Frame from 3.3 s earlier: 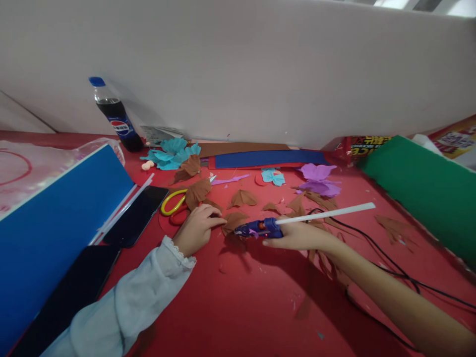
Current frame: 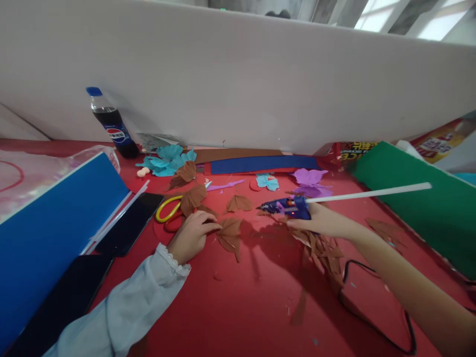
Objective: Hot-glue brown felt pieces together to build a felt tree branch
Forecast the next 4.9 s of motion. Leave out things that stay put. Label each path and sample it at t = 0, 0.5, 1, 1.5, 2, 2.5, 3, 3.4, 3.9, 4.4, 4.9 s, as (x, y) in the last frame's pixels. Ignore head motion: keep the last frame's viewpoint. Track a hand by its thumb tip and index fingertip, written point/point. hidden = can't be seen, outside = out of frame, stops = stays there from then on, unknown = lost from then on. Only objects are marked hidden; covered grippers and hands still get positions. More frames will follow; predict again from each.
blue hot glue gun: (289, 206) (280, 194) (282, 194) (286, 194) stops
left hand: (204, 228)/(222, 229) (205, 224)/(219, 224) (219, 194)/(221, 195) (226, 180)/(224, 180) (221, 179)/(219, 180) (210, 230)/(202, 231) (211, 232)/(204, 234) (213, 233)/(209, 235) (215, 229)/(217, 232) stops
right hand: (288, 221)/(284, 212) (276, 205)/(275, 199) (279, 205)/(281, 197) (291, 212)/(295, 207) (304, 216)/(314, 224) (261, 242)/(262, 242) (248, 241)/(245, 236) (245, 248)/(238, 233) (240, 256)/(234, 232) stops

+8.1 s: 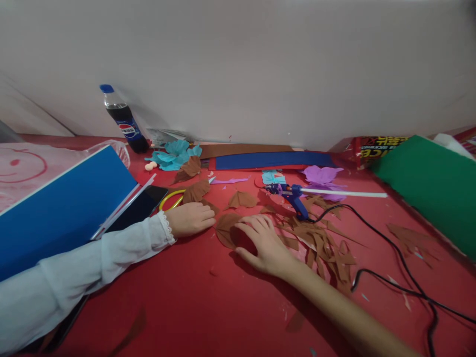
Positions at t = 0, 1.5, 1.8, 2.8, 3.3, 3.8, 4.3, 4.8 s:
small pleated brown leaf: (242, 200) (242, 200) (241, 200) (233, 204) stops
left hand: (210, 223)/(209, 225) (232, 191)/(243, 192) (235, 193)/(246, 191) (228, 186)/(227, 187) (224, 188)/(225, 187) (221, 189)/(221, 188) (220, 188)/(221, 189) (209, 189)/(214, 190)
right hand: (239, 247)/(236, 231) (287, 204)/(285, 202) (286, 204)/(287, 205) (286, 204)/(284, 202) (287, 204)/(285, 204) (286, 204)/(285, 205) (298, 206)/(299, 197) (296, 209)/(302, 198)

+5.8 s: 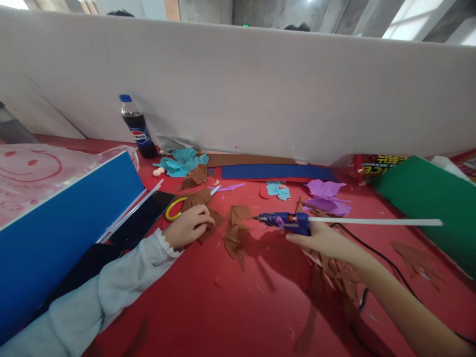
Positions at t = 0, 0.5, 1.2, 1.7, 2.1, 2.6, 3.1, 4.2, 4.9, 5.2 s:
blue hot glue gun: (286, 221) (260, 233) (258, 234) (257, 234) (257, 235) (260, 236) (264, 237) (273, 240) stops
left hand: (205, 222)/(215, 228) (201, 220)/(209, 223) (201, 221)/(209, 225) stops
right hand: (287, 235)/(283, 230) (261, 245)/(256, 238) (259, 245)/(253, 238) (258, 246)/(257, 241) (258, 245)/(258, 241) (260, 247)/(258, 241) (264, 248)/(260, 241) (273, 252)/(269, 244) (277, 252)/(273, 245) (275, 249)/(273, 241)

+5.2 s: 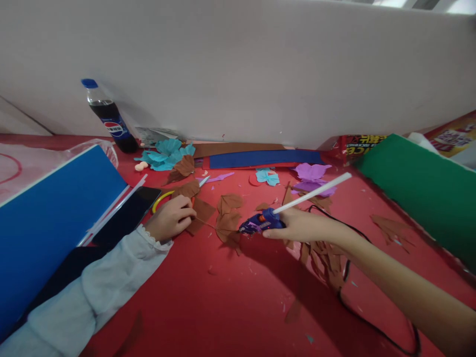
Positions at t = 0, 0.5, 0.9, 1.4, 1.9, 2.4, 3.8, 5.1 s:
blue hot glue gun: (264, 222) (273, 209) (281, 198) stops
left hand: (190, 215)/(196, 219) (190, 215)/(196, 219) (187, 208)/(195, 211) (201, 224)/(210, 226) (202, 224)/(211, 227) (202, 226)/(211, 228) (205, 228)/(210, 230) (195, 200)/(196, 200)

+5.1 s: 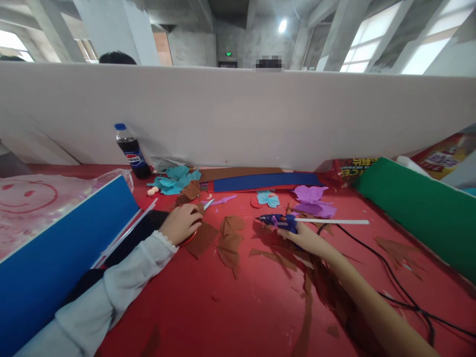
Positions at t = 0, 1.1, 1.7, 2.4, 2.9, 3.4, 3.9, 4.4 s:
large pleated brown leaf: (188, 201) (189, 214) (187, 211) (191, 211) (190, 213) (184, 213) stops
brown felt rectangle: (202, 239) (202, 239) (202, 236) (195, 219) (195, 224) (206, 207) stops
left hand: (201, 223)/(201, 222) (179, 225)/(191, 204) (188, 245)/(197, 241) (188, 224)/(190, 226) (178, 211)/(180, 210) (173, 214)/(171, 200) (181, 258)/(180, 262) (203, 254)/(203, 255)

